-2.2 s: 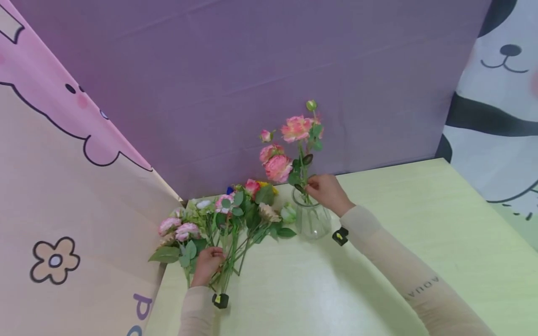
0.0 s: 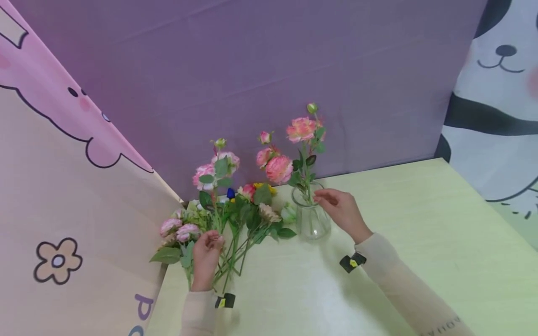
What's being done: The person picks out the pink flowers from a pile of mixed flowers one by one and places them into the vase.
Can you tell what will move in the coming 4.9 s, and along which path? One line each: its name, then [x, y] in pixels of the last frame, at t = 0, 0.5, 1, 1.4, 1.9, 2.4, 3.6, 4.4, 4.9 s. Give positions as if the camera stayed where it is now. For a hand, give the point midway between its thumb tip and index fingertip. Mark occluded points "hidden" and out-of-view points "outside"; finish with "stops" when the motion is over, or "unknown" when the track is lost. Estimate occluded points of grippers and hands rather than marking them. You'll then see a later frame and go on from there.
light pink peony stem with green bud: [215, 192] [221, 187] [240, 185] [258, 184] [275, 184] [286, 179] [313, 177] [326, 178] [335, 168]
left hand: [223, 235] [231, 234] [244, 235] [256, 237] [266, 238] [276, 234] [299, 233] [297, 237] [283, 241]
right hand: [317, 196] [315, 206] [310, 219] [307, 224] [300, 229] [294, 232] [296, 229] [303, 224] [310, 218]

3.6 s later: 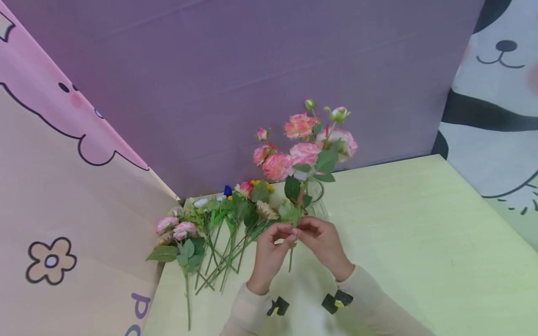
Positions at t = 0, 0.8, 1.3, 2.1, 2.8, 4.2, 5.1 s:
light pink peony stem with green bud: [311, 175] [324, 175] [333, 165] [348, 143] [360, 123] [378, 116] [368, 129]
left hand: [297, 231] [295, 235] [281, 239] [256, 244] [240, 249] [205, 258] [194, 261]
right hand: [294, 227] [300, 222] [308, 215] [318, 194] [324, 173] [334, 158] [328, 171]

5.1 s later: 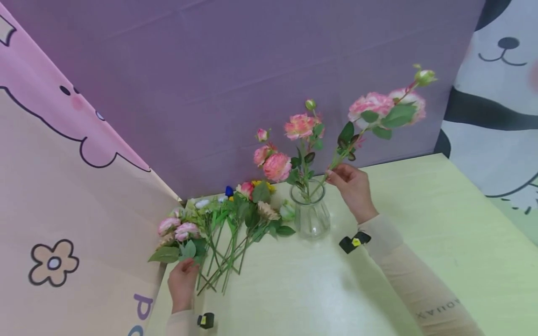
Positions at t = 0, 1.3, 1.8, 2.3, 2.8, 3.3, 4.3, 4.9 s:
light pink peony stem with green bud: [369, 129] [351, 144] [347, 143] [335, 139] [332, 141] [333, 144] [343, 149] [335, 154]
light pink peony stem with pink bud: [184, 244] [184, 244] [184, 244] [184, 245] [184, 245] [185, 245] [188, 242] [195, 232]
left hand: [195, 262] [187, 271] [188, 274] [186, 277] [187, 280] [191, 280] [198, 273] [203, 264]
right hand: [329, 171] [323, 184] [320, 184] [319, 185] [314, 186] [314, 186] [322, 184] [324, 185]

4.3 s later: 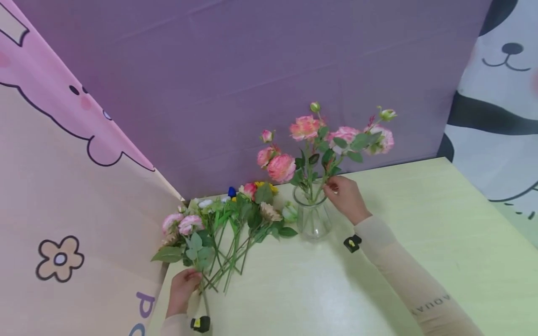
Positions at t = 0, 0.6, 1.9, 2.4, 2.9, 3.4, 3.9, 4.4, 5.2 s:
light pink peony stem with pink bud: [191, 241] [199, 232] [220, 216] [233, 215] [246, 211] [268, 212] [295, 211] [315, 210] [331, 209]
left hand: [200, 273] [206, 263] [228, 253] [239, 254] [250, 253] [270, 254] [292, 257] [305, 255] [311, 253]
right hand: [325, 186] [327, 187] [334, 212] [328, 224] [319, 236] [307, 243] [305, 246] [311, 244] [319, 241]

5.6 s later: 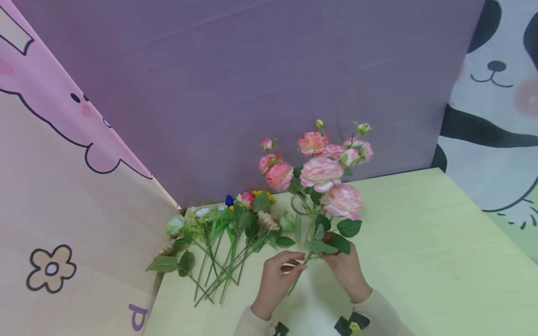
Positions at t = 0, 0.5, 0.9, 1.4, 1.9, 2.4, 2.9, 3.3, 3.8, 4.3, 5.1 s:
light pink peony stem with pink bud: [330, 216] [339, 205] [345, 190] [365, 168] [373, 153] [384, 148] [383, 149] [384, 150] [377, 155] [360, 170] [357, 179]
left hand: [307, 260] [278, 258] [255, 256] [239, 256] [226, 260] [220, 262] [215, 264] [215, 265] [216, 265] stops
right hand: [319, 244] [327, 235] [330, 221] [340, 202] [347, 187] [355, 180] [354, 178] [357, 178] [351, 181] [341, 192] [334, 198]

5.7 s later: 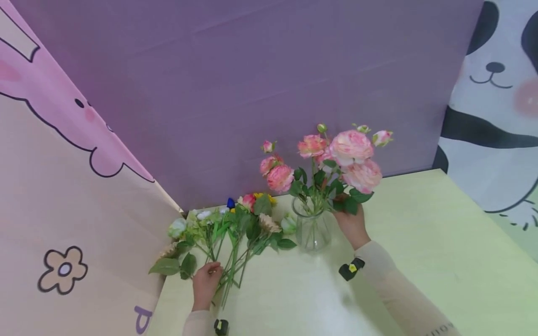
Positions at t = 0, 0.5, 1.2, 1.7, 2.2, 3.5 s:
deep pink rose stem: [245, 216] [245, 216] [245, 216] [245, 216] [243, 216] [237, 207]
right hand: [333, 202] [333, 202] [332, 202] [332, 202] [332, 207] [332, 222]

